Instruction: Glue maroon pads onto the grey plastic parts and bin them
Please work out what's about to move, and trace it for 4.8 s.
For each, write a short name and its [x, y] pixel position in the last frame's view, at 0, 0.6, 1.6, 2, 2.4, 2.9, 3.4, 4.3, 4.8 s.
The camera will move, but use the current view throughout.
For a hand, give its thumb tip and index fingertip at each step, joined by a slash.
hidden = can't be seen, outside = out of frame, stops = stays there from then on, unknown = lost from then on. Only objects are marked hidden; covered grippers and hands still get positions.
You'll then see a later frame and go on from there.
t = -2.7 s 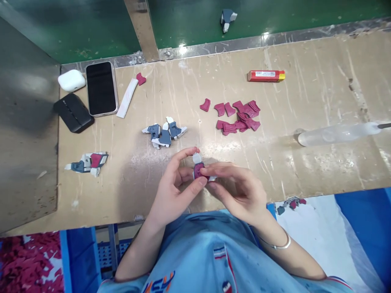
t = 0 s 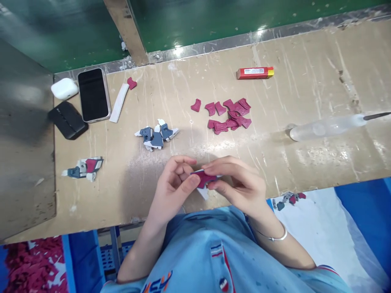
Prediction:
grey plastic part with maroon pad: [205, 180] [211, 187] [206, 187] [157, 173] [151, 175] [142, 176] [164, 186] [220, 194] [330, 149]
grey and white plastic part: hidden hidden outside outside [254, 12] [204, 43] [165, 99] stops
left hand: [203, 178]/[194, 164] [208, 191]/[203, 188] [206, 189]/[172, 181] [149, 173]/[127, 179] unknown
right hand: [205, 184]/[203, 175] [210, 199]/[210, 180] [207, 202]/[216, 173] [181, 90]/[184, 73] [251, 4]/outside [204, 42]/[204, 43] [175, 142]/[160, 129] [227, 190]/[219, 193] [330, 162]/[334, 147]

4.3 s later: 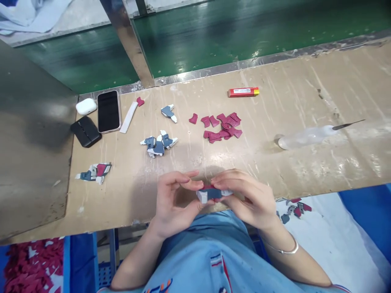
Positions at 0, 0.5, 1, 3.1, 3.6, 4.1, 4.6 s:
grey plastic part with maroon pad: [212, 193] [320, 157] [316, 161] stops
grey and white plastic part: [169, 112] [171, 113] [177, 138] [185, 175] stops
clear glue bottle with needle tip: [305, 137] [305, 137] [305, 137] [250, 177] [234, 170] [283, 141] [281, 141]
left hand: [218, 202]/[195, 177] [167, 123]/[176, 118] [178, 132]/[177, 120] [194, 185]/[187, 155] [195, 186]/[188, 155] [194, 183]/[190, 154] [194, 181]/[188, 153]
right hand: [219, 190]/[210, 191] [322, 170]/[322, 155] [275, 153]/[282, 145] [220, 194]/[231, 166] [222, 178]/[228, 161] [267, 130]/[250, 147] [221, 149]/[219, 140]

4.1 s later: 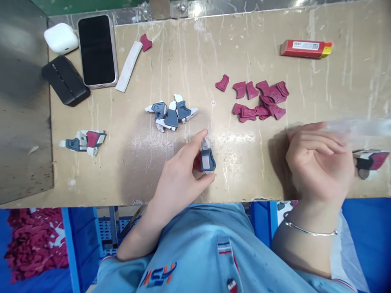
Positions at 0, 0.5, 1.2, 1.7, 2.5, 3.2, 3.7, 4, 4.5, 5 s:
grey and white plastic part: [207, 157] [203, 156] [195, 155] [199, 154] [208, 158] [211, 159] [211, 157] [208, 157] [210, 159] [219, 158]
maroon pad: hidden [269, 113] [234, 161] [228, 167] [215, 159] [212, 163] [208, 159] [207, 160] [208, 162] [217, 164]
left hand: [209, 169]/[210, 132] [211, 167]/[206, 130] [210, 160]/[188, 127] [214, 163]/[197, 127] [212, 170]/[210, 135] [223, 182]/[212, 128] [232, 167]/[214, 127] [226, 163]/[191, 118] [223, 166]/[213, 138] [219, 168]/[216, 135]
right hand: [333, 111]/[293, 132] [257, 130]/[254, 117] [233, 158]/[228, 159] [235, 166]/[230, 168] [218, 174]/[206, 172] [218, 180]/[207, 183] [224, 168]/[222, 166] [223, 163]/[219, 167] [223, 165]/[221, 169] [227, 171]/[237, 150]

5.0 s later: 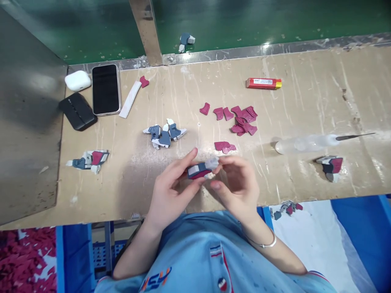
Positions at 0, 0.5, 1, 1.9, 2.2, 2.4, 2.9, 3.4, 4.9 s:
grey and white plastic part: [202, 169] [209, 171] [209, 175] [217, 196] [217, 197] [218, 198] [220, 198] [222, 198] [252, 190]
maroon pad: [200, 174] [203, 178] [206, 182] [209, 188] [209, 189] [210, 190] [211, 189] [213, 188] [259, 185]
left hand: [204, 178]/[200, 151] [206, 177]/[203, 164] [203, 179]/[203, 172] [210, 201]/[208, 193] [212, 207]/[187, 186] [217, 208]/[182, 185] [210, 200]/[192, 185] [215, 206]/[181, 162] [231, 190]/[259, 169]
right hand: [209, 179]/[214, 163] [204, 174]/[207, 169] [201, 180]/[203, 173] [208, 209]/[206, 192] [210, 213]/[206, 192] [213, 214]/[206, 196] [202, 206]/[212, 198] [210, 202]/[215, 196] [255, 202]/[275, 205]

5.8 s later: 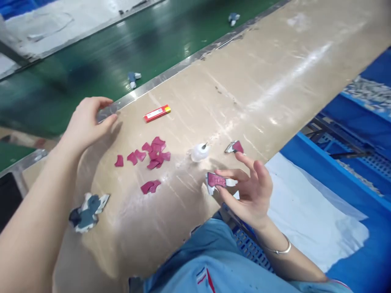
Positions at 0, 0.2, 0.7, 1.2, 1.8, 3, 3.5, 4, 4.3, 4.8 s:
grey and white plastic part: [217, 181] [238, 163] [242, 158] [246, 163] stops
grey and white plastic part: [133, 79] [133, 79] [118, 89] [35, 192] [120, 247] [124, 236] [126, 235] [127, 234] [126, 234] [117, 240]
clear glue bottle with needle tip: [200, 152] [200, 152] [200, 152] [200, 152] [202, 156] [161, 216] [167, 219] [160, 217] [160, 217] [207, 152]
maroon pad: [216, 179] [238, 162] [244, 155] [246, 162] stops
left hand: [124, 121]/[112, 103] [150, 93]/[134, 73] [128, 94]/[114, 91] [77, 198]/[15, 230] [135, 238]/[125, 247] [144, 234]/[122, 216] [145, 233]/[121, 216] [145, 233]/[123, 216] [145, 233]/[123, 216] [140, 234]/[119, 221]
right hand: [218, 184]/[260, 163] [237, 168]/[264, 148] [244, 163]/[238, 161] [260, 183]/[242, 183] [194, 155]/[190, 161] [138, 239]/[144, 216] [146, 238]/[150, 217] [137, 239]/[147, 211] [139, 237]/[146, 211] [212, 153]/[196, 154]

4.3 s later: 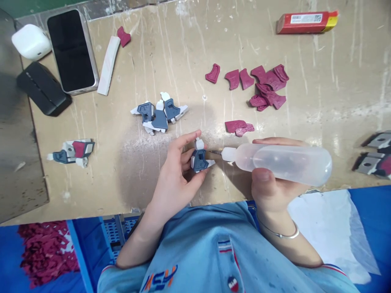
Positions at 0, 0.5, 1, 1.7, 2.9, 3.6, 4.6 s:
grey and white plastic part: [200, 158] [199, 157] [203, 161] [203, 166] [204, 170] [200, 168] [220, 175]
clear glue bottle with needle tip: [281, 161] [379, 115] [383, 117] stops
maroon pad: [234, 126] [234, 126] [230, 141] [221, 182] [201, 175] [195, 172] [224, 189]
left hand: [209, 168]/[200, 137] [209, 167]/[195, 140] [207, 169]/[199, 138] [214, 177]/[200, 140] [211, 182]/[189, 148] [209, 178]/[192, 146] [219, 186]/[182, 156]
right hand: [244, 168]/[250, 146] outside/[359, 108] [226, 124]/[224, 132] [236, 186]/[219, 188] [215, 181]/[228, 170] [208, 181]/[227, 186] [221, 180]/[242, 157]

